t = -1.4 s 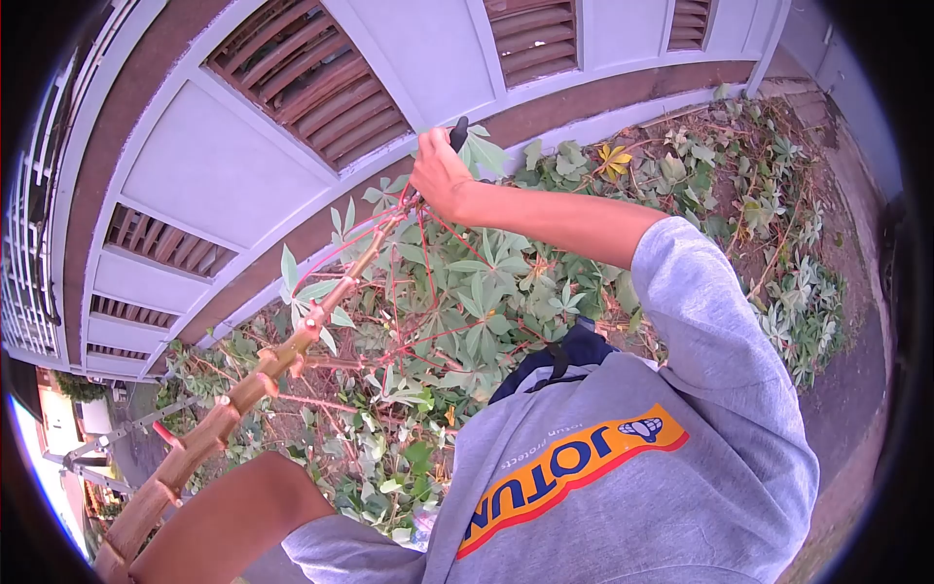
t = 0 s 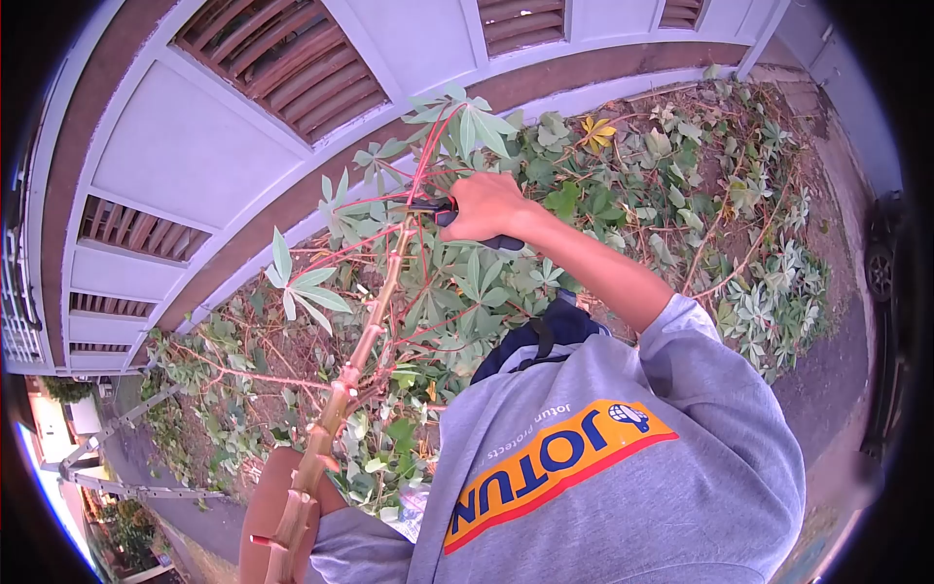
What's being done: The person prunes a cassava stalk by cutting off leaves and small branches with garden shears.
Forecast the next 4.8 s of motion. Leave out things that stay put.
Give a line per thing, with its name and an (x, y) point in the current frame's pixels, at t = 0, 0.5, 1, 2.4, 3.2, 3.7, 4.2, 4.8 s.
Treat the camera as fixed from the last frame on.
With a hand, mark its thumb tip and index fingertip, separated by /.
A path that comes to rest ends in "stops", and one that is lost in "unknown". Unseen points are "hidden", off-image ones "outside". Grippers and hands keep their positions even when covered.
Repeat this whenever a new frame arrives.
forked cassava stalk: hidden (343, 382) (365, 394) (416, 403) (438, 396) (423, 377) (352, 249) (296, 59)
black garden shears: hidden (479, 198) (522, 213) (565, 236) (586, 266) (595, 241) (559, 255) (529, 168)

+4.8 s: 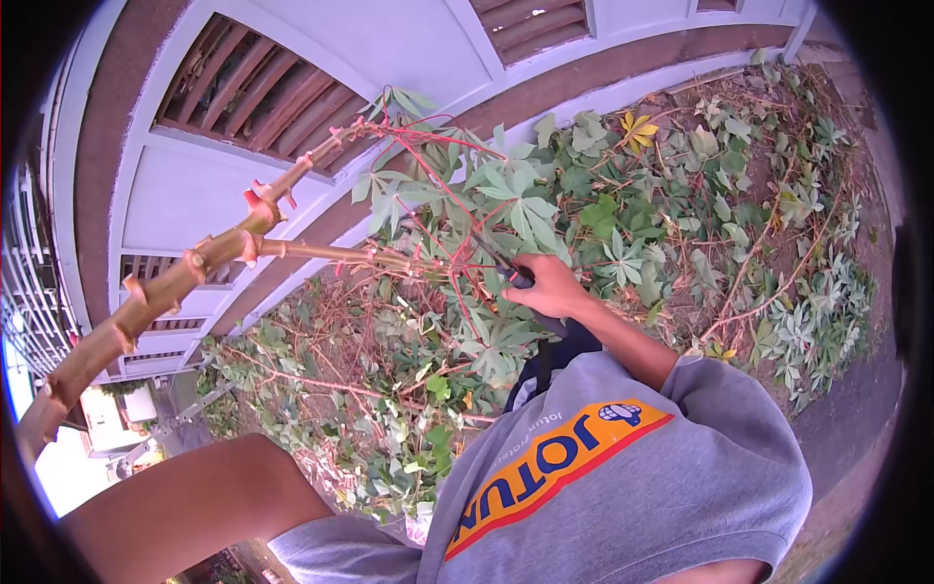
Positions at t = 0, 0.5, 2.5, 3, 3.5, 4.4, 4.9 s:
forked cassava stalk: (238, 242) (238, 192) hidden hidden (318, 383) (353, 367) (416, 377)
black garden shears: (521, 277) (507, 221) hidden hidden (496, 223) (554, 233) (530, 271)
right hand: (508, 295)/(519, 279) (501, 235)/(507, 227) unknown

